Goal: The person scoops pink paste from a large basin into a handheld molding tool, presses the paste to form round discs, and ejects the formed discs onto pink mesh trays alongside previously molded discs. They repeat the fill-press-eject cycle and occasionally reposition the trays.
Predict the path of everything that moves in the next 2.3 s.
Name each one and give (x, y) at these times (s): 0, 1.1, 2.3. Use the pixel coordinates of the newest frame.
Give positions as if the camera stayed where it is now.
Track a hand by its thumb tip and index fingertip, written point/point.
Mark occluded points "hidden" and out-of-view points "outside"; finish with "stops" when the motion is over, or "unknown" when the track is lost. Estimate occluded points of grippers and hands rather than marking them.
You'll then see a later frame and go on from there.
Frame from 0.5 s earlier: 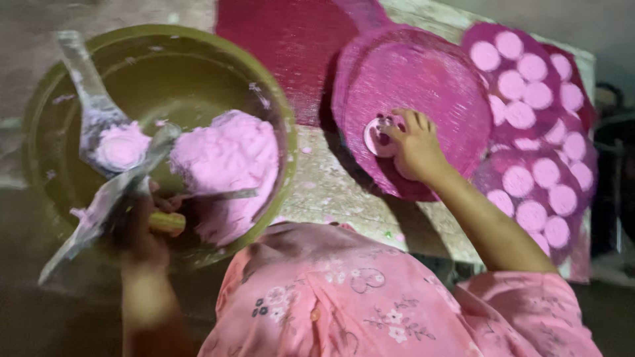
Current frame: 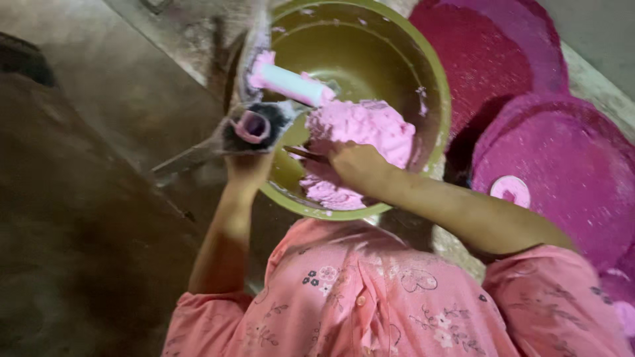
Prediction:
metal hand press with plunger: (252, 124) (274, 129) (318, 114)
flat metal scooping knife: (310, 156) (401, 198) (367, 122)
lump of pink paste: hidden (348, 193) (329, 109)
left hand: (278, 126)/(269, 117) (300, 129)/(285, 105) (338, 130)/(336, 110)
right hand: (326, 169)/(337, 161) (432, 206)/(394, 191) (409, 127)/(395, 119)

